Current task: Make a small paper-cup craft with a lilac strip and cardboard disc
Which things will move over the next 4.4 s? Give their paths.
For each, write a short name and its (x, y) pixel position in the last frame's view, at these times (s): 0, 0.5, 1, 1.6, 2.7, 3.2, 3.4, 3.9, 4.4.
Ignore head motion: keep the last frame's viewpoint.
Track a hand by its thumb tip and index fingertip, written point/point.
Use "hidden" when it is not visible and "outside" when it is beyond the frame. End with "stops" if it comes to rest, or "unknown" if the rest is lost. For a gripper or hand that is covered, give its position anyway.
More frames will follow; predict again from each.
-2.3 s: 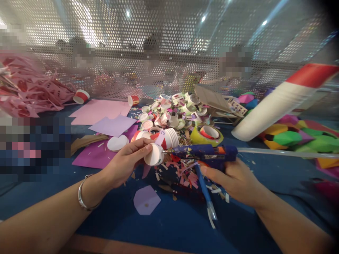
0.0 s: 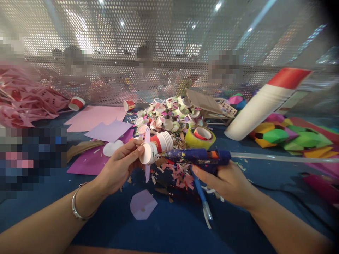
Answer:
white paper-cup craft with lilac strip: (148, 153) (148, 154) (142, 148) (143, 150) (147, 155) (151, 161) (153, 162) (158, 170) (162, 174)
blue hot glue gun: (202, 157) (200, 152) (231, 131) (218, 133) (221, 136) stops
small pink paper strip: hidden hidden hidden hidden hidden hidden hidden (183, 172) (178, 179)
left hand: (144, 147)/(147, 150) (143, 147)/(145, 144) (140, 145)/(140, 145) (140, 146)/(141, 147) (143, 150)/(146, 150) (149, 154)/(152, 157) (150, 156)/(153, 160) (156, 163)/(159, 170) (161, 167)/(164, 171)
right hand: (193, 169)/(185, 167) (194, 161)/(188, 158) (217, 139)/(229, 151) (220, 138)/(230, 144) (193, 175)/(191, 176) (192, 177)/(193, 180) (192, 176)/(193, 179) (188, 175)/(186, 174) (183, 183)/(180, 179)

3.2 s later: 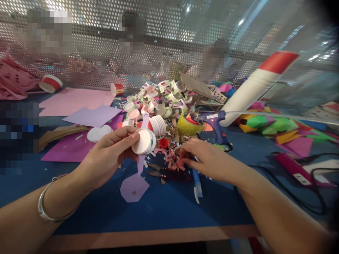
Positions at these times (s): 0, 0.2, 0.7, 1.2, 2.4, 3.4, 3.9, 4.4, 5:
white paper-cup craft with lilac strip: (144, 142) (146, 142) (151, 151) (155, 155) (158, 156) (153, 152) (154, 154) (156, 163) (160, 170)
small pink paper strip: hidden hidden (176, 153) (173, 158) (171, 162) (167, 154) (169, 158) (173, 164) hidden
left hand: (141, 134)/(144, 138) (142, 136)/(145, 140) (148, 143)/(152, 150) (154, 148)/(157, 152) (155, 149)/(158, 154) (151, 148)/(156, 150) (152, 148)/(156, 150) (156, 154)/(159, 150) (159, 158)/(163, 157)
right hand: (184, 159)/(185, 162) (185, 158)/(185, 160) (182, 155)/(179, 155) (178, 161)/(174, 158) (170, 164)/(174, 163) (180, 157)/(170, 147) (181, 161)/(168, 154) (178, 163)/(173, 158) (174, 169)/(171, 169)

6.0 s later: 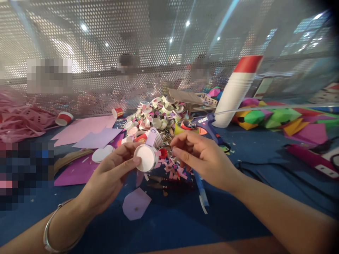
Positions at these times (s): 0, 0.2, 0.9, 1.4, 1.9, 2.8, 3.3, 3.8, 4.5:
white paper-cup craft with lilac strip: (146, 157) (149, 166) (159, 166) (148, 156) (147, 157) (146, 159) stops
blue hot glue gun: (203, 122) (203, 122) (203, 122) (203, 122) (203, 122) (204, 122) (207, 117) (196, 128) (187, 143)
left hand: (143, 156)/(145, 147) (145, 160)/(149, 152) (155, 171)/(154, 159) (142, 158)/(143, 154) (140, 157)/(143, 152) (141, 159)/(142, 154) (141, 158)/(141, 155) (140, 157)/(138, 152) (140, 160)/(140, 152)
right hand: (173, 150)/(173, 148) (175, 148)/(175, 142) (166, 162)/(165, 153) (191, 131)/(191, 133) (201, 126)/(202, 128) (200, 129)/(208, 135) (202, 125)/(214, 136) (193, 144)/(211, 157) (188, 157)/(199, 163)

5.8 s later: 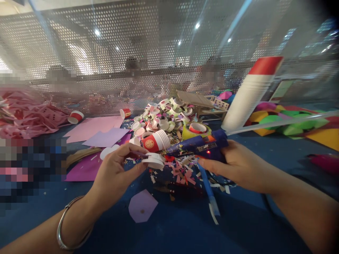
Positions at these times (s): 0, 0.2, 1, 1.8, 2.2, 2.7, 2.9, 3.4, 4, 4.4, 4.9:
blue hot glue gun: (206, 143) (207, 140) (206, 142) (204, 142) (204, 143) (227, 119) (225, 122) (212, 125) (213, 129) stops

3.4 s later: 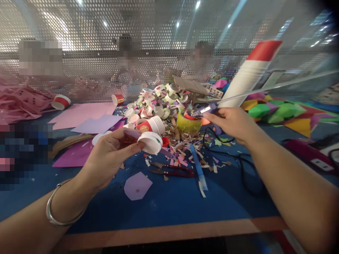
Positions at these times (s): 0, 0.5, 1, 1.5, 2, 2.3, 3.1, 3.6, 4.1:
white paper-cup craft with lilac strip: (150, 143) (149, 141) (150, 144) (149, 143) (151, 144) (152, 146) (154, 147) (161, 152) (162, 155)
left hand: (146, 142)/(145, 138) (144, 140)/(143, 137) (145, 142)/(145, 139) (144, 141)/(145, 137) (146, 142)/(146, 138) (146, 144)/(146, 140) (150, 149)/(147, 141) (149, 157)/(151, 151) (151, 160)/(152, 157)
right hand: (205, 115)/(217, 125) (184, 154)/(182, 153) (182, 158)/(182, 158) (184, 157)/(183, 158) (183, 149)/(179, 149) (183, 147)/(178, 147) (181, 142)/(179, 142) (177, 142)/(177, 140) (172, 145)/(171, 144)

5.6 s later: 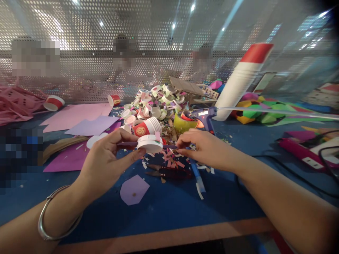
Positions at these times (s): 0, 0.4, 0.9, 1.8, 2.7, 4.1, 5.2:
white paper-cup craft with lilac strip: (150, 144) (150, 145) (152, 148) (152, 149) (159, 159) (159, 162) (157, 155)
small pink paper strip: (157, 136) (158, 138) (161, 143) (162, 144) (157, 151) hidden hidden
small pink paper strip: hidden hidden hidden (178, 151) (169, 154) (164, 154) (162, 149)
left hand: (145, 149)/(139, 143) (145, 151)/(140, 144) (147, 152)/(142, 146) (146, 154)/(143, 146) (152, 163)/(152, 163) (154, 167)/(152, 169) (151, 162)/(147, 157)
right hand: (180, 151)/(180, 153) (181, 152)/(181, 154) (180, 151)/(177, 152) (182, 149)/(181, 152) (168, 153)/(171, 152) (163, 152)/(166, 153) (172, 150)/(163, 148)

